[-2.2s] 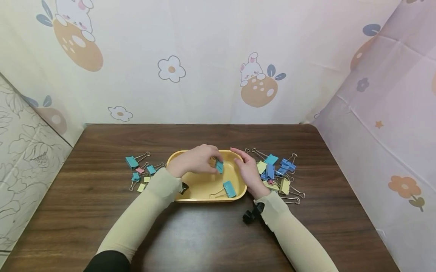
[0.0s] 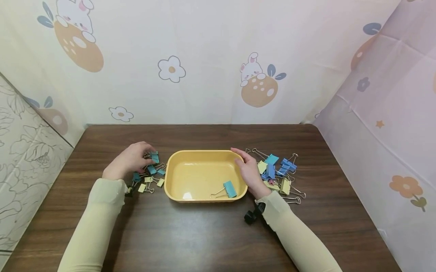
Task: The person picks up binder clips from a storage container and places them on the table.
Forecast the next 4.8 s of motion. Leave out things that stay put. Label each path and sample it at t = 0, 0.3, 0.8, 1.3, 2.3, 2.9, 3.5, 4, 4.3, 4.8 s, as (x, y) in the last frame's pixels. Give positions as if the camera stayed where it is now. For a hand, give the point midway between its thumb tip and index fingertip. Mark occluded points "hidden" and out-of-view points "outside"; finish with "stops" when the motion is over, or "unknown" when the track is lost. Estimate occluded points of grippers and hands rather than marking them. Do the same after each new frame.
large teal binder clip: (230, 189) (230, 189) (230, 189) (230, 189) (230, 189) (227, 182) (228, 174) (204, 155) (173, 144) (165, 145)
left hand: (160, 157) (167, 151) (198, 146) (227, 166) (236, 190) (234, 184) (235, 177) (211, 158) (181, 147) (173, 147)

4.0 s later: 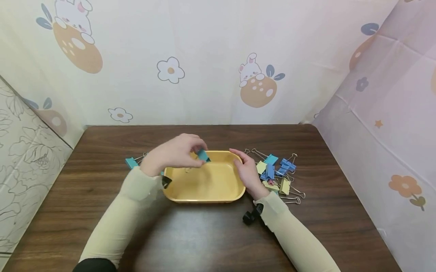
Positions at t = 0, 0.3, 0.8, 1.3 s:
large teal binder clip: (204, 156) (173, 145) (164, 146) (170, 148)
left hand: (210, 159) (180, 148) (173, 148) (177, 148)

